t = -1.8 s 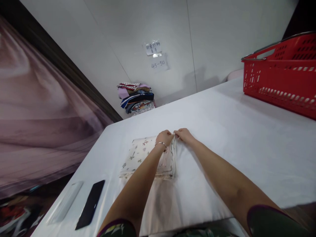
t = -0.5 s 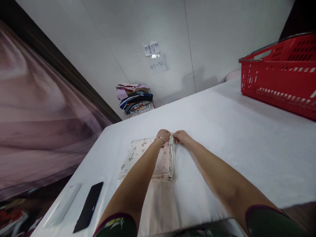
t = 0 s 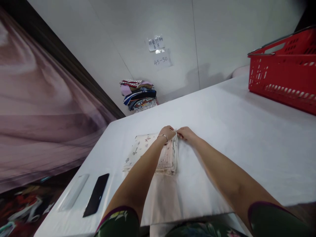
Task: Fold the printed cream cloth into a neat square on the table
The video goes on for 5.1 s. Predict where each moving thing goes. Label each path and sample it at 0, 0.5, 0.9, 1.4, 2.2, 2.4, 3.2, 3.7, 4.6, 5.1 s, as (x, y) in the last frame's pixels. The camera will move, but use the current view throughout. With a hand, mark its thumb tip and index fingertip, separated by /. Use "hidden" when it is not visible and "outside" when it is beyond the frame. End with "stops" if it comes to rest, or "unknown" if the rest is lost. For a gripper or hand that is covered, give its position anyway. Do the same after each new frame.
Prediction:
left hand: (174, 133)/(173, 130) (174, 141)/(172, 139) (175, 148)/(174, 142) (177, 160)/(175, 148) (168, 170)/(171, 162) (170, 176)/(172, 163) (167, 174)/(173, 161) (173, 153)/(170, 153) (165, 148)/(167, 152) (159, 155)/(156, 148)
right hand: (176, 132)/(178, 134) (175, 132)/(179, 135) (176, 135)/(179, 137) (175, 143)/(179, 146) (180, 168)/(181, 171) (181, 168)/(181, 170) (180, 163)/(180, 166) (175, 149)/(178, 152) (176, 149)/(179, 151) (176, 142)/(177, 144)

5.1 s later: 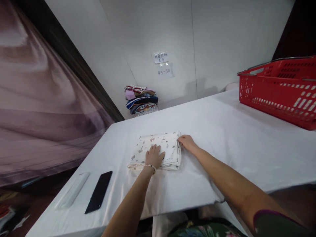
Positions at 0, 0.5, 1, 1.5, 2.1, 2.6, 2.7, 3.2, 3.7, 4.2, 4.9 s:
left hand: (163, 153)/(160, 147) (164, 153)/(160, 147) (163, 153)/(160, 147) (164, 153)/(160, 147) (176, 163)/(176, 160) (178, 166)/(178, 162) (177, 165)/(178, 163) (177, 166)/(178, 166) (179, 168)/(178, 167) (177, 168)/(178, 165) (176, 165)/(177, 165)
right hand: (179, 141)/(180, 143) (178, 138)/(179, 140) (180, 135)/(180, 137) (181, 134)/(181, 136) (179, 156)/(183, 160) (180, 159)/(183, 164) (182, 159)/(184, 163) (181, 165)/(184, 169) (180, 163)/(183, 168) (179, 166)/(182, 169) (179, 168)/(182, 169)

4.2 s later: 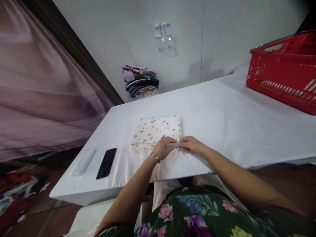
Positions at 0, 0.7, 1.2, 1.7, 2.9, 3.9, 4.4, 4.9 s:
left hand: (176, 146)/(177, 143) (174, 144)/(175, 143) (176, 147)/(176, 143) (172, 142)/(172, 141) stops

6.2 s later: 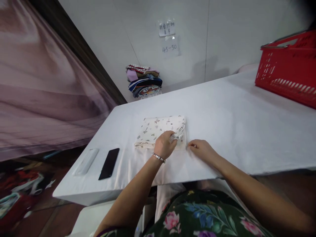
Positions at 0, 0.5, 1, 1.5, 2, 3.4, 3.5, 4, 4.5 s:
left hand: (174, 139)/(175, 134) (176, 143)/(177, 137) (179, 149)/(180, 139) (173, 140)/(173, 130) (173, 139)/(174, 130) (176, 147)/(181, 141) (177, 148)/(182, 143) (178, 149)/(178, 138) (146, 145)/(145, 141)
right hand: (190, 146)/(189, 148) (183, 148)/(187, 151) (182, 147)/(187, 149) (188, 143)/(189, 146) (182, 143)/(186, 145) (182, 142)/(189, 131) (181, 141)/(189, 131) (180, 143)/(184, 133) (181, 145)/(185, 134)

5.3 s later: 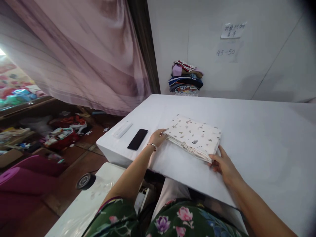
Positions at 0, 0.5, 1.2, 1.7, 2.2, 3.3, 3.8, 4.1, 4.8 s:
printed cream cloth: (193, 137) (189, 135) (191, 132) (192, 130) (189, 129) (190, 129) (188, 130) (190, 130) (194, 134)
left hand: (165, 135)/(165, 130) (163, 131)/(165, 125) (198, 153)/(208, 143) (197, 143)/(199, 135) (197, 138)/(197, 132) (197, 139)/(197, 133) (197, 143)/(198, 135) (198, 146)/(202, 140) (199, 154)/(211, 152)
right hand: (209, 155)/(215, 144) (208, 155)/(217, 144) (209, 150)/(219, 141) (225, 137)/(226, 132) (219, 131)/(214, 127) (216, 127)/(213, 126) (213, 130)/(213, 126) (217, 129)/(215, 127) (225, 135)/(221, 133)

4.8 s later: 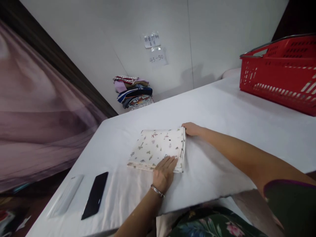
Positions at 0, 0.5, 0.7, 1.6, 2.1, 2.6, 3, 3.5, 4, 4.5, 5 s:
printed cream cloth: (159, 148) (159, 152) (160, 153) (165, 152) (162, 153) (163, 153) (163, 150) (162, 151) (169, 146) stops
left hand: (170, 168)/(178, 159) (173, 168)/(179, 161) (174, 168)/(179, 162) (151, 150)/(146, 144) (149, 150)/(141, 144) (149, 150)/(142, 145) (140, 143)/(137, 145) (139, 143)/(138, 147) (143, 145)/(138, 142) (155, 145)/(147, 139) (149, 144)/(145, 140)
right hand: (186, 132)/(182, 132) (176, 137)/(172, 126) (176, 145)/(175, 135) (165, 150)/(166, 138) (150, 142)/(152, 130) (150, 144)/(151, 134) (175, 130)/(179, 124) (177, 131)/(180, 124) (171, 126)/(172, 118) (168, 137)/(169, 128) (173, 133)/(174, 125)

